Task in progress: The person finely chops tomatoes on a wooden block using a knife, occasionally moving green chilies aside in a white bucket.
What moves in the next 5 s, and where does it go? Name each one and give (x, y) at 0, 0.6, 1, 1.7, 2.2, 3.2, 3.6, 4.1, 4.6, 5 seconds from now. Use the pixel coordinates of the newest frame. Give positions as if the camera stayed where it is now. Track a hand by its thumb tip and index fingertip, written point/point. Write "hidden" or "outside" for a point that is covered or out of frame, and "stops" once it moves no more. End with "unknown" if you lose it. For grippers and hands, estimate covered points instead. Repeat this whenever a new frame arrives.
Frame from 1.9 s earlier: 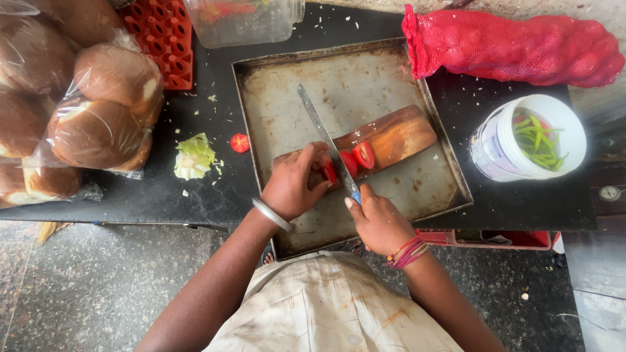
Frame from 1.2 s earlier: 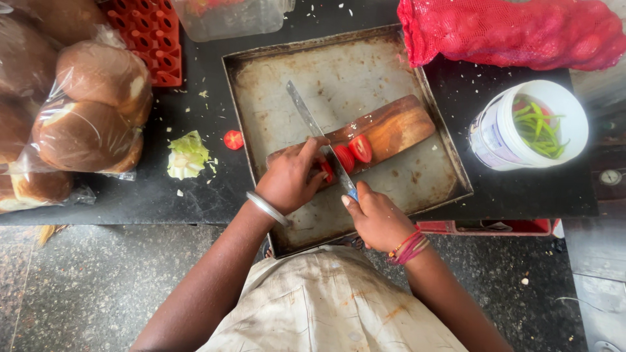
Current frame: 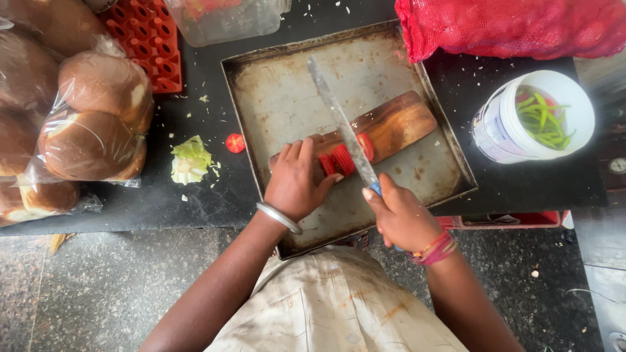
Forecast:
long knife with blue handle: (346, 130) (335, 136) (328, 134) (322, 130) (320, 129) (311, 144) (303, 139) (302, 139) (303, 131) (303, 144)
red tomato piece: (329, 164) (333, 166) (331, 167) (320, 169) (322, 169) (319, 173) (316, 171) (317, 172) (317, 172) (325, 169)
left hand: (335, 177)/(321, 138) (329, 175)/(325, 140) (329, 177)/(323, 146) (319, 176)/(310, 153) (315, 176)/(310, 155) (313, 181)/(306, 161) stops
right hand: (364, 193)/(373, 198) (374, 193)/(386, 187) (367, 192)/(379, 185) (345, 197)/(361, 196) (344, 199)/(360, 198) (335, 204)/(350, 197) (331, 196)/(346, 191) (331, 200)/(345, 193) (332, 195)/(347, 188) (332, 203)/(346, 196)

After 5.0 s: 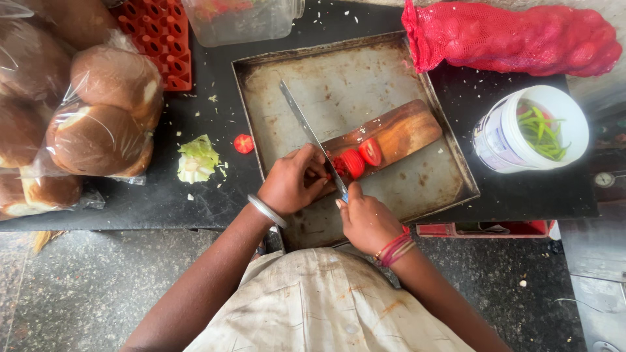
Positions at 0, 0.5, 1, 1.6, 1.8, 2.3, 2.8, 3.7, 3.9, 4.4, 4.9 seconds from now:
long knife with blue handle: (316, 143) (316, 136) (313, 136) (313, 136) (314, 139) (335, 113) (393, 113) (383, 109) (378, 114) (342, 124) (354, 144)
red tomato piece: (337, 167) (335, 169) (336, 165) (339, 165) (339, 165) (339, 163) (339, 163) (339, 163) (339, 163) (351, 141) (348, 140)
red tomato piece: (353, 162) (353, 162) (353, 162) (353, 162) (353, 162) (353, 162) (354, 158) (355, 160) (338, 144) (321, 169) (325, 172)
left hand: (324, 181)/(319, 162) (324, 182)/(319, 160) (324, 181)/(318, 160) (325, 181)/(320, 160) (325, 181)/(321, 159) (327, 173)/(321, 155) (360, 178)/(351, 128) (363, 174)/(364, 126) (354, 163)/(344, 109) (324, 191)/(339, 135) (330, 184)/(325, 146)
right hand: (342, 201)/(356, 196) (343, 198)/(358, 193) (340, 198)/(355, 192) (339, 197)/(353, 191) (341, 197)/(354, 192) (351, 184)/(363, 179) (392, 190)/(400, 197) (399, 180)/(410, 181) (396, 184)/(408, 186) (375, 172)/(383, 164) (379, 202)/(388, 200)

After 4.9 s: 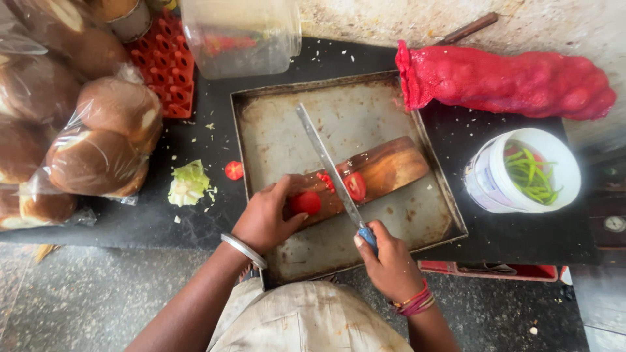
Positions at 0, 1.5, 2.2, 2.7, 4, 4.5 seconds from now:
long knife with blue handle: (335, 178) (320, 170) (337, 197) (321, 181) (322, 185) (317, 159)
red tomato piece: (305, 203) (313, 197) stops
left hand: (306, 217)/(304, 180) (317, 203)/(306, 191) (317, 202)/(314, 187) (323, 211)/(312, 181) (314, 207)/(311, 199) (315, 208)/(309, 196)
right hand: (357, 238)/(366, 235) (342, 229)/(353, 231) (368, 253)/(379, 248) (347, 235)/(361, 233) (350, 241)/(365, 242) (337, 219)/(351, 218)

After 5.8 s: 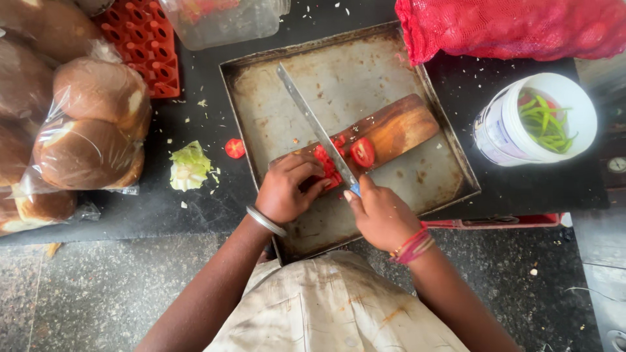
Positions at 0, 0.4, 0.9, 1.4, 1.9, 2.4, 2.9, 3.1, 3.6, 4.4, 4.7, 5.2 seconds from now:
long knife with blue handle: (320, 132) (321, 144) (312, 142) (324, 140) (329, 146) (322, 148) (321, 147) (313, 141) (316, 148) (315, 140) (309, 148) (327, 134)
right hand: (349, 194)/(364, 193) (350, 207)/(365, 204) (340, 203)/(354, 197) (354, 206)/(371, 206) (357, 214)/(371, 211) (355, 210)/(369, 207) (351, 206)/(367, 205) (344, 198)/(359, 195) (346, 207)/(362, 206) (349, 198)/(367, 198) (348, 205)/(363, 200) (356, 193)/(370, 193)

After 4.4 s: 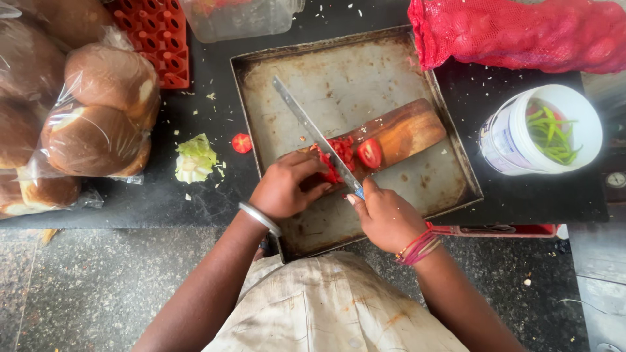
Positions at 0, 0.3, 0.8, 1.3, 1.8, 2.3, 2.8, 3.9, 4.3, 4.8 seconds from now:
long knife with blue handle: (319, 138) (312, 146) (330, 132) (316, 146) (319, 133) (305, 143) (312, 150) (310, 170) (327, 176) (330, 150)
red tomato piece: (334, 167) (336, 160) (333, 165) (339, 157) (336, 160) (335, 159) (340, 157) (315, 135) (341, 169) (336, 141)
red tomato half: (370, 154) (370, 154) (370, 154) (370, 154) (370, 154) (370, 154) (370, 154) (373, 153) (376, 131) (289, 181)
left hand: (325, 188)/(324, 173) (325, 187)/(325, 174) (319, 182)/(321, 170) (323, 184)/(326, 173) (320, 183)/(321, 173) (321, 185)/(319, 175) (312, 183)/(297, 173) (374, 164)/(374, 127) (379, 152)/(379, 109) (283, 179)/(294, 162)
right hand: (351, 197)/(368, 198) (349, 204)/(364, 199) (358, 192)/(371, 193) (351, 207)/(368, 206) (349, 194)/(361, 190) (339, 202)/(354, 197) (342, 208)/(358, 205) (364, 217)/(375, 212) (371, 217)/(381, 212) (385, 177)/(392, 176)

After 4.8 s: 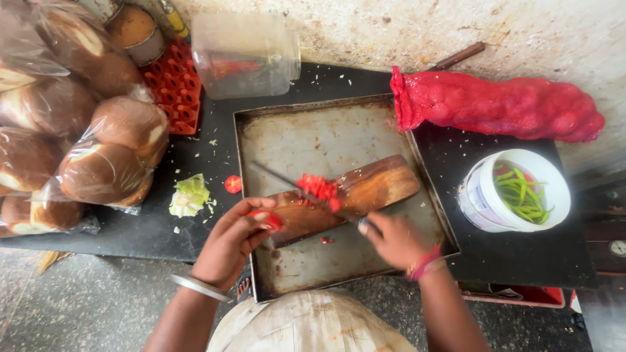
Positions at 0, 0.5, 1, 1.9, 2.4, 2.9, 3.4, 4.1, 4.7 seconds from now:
long knife with blue handle: (313, 197) (295, 205) (315, 199) (323, 179) (311, 182) (312, 178) (318, 152) (311, 155) (298, 183)
red tomato piece: (319, 189) (325, 165) stops
red tomato half: (266, 220) (275, 224) (289, 223) (304, 216) stops
left hand: (261, 217)/(274, 204) (277, 238)/(283, 211) (301, 240)/(296, 203) (309, 229)/(302, 202) (307, 224)/(302, 201) (306, 223)/(299, 205) (305, 222)/(297, 208) stops
right hand: (361, 226)/(369, 225) (342, 241)/(356, 247) (351, 239)/(363, 242) (339, 247)/(346, 247) (327, 234)/(341, 233) (326, 231)/(340, 230) (332, 226)/(345, 223) (328, 228)/(343, 223) (315, 238)/(330, 233)

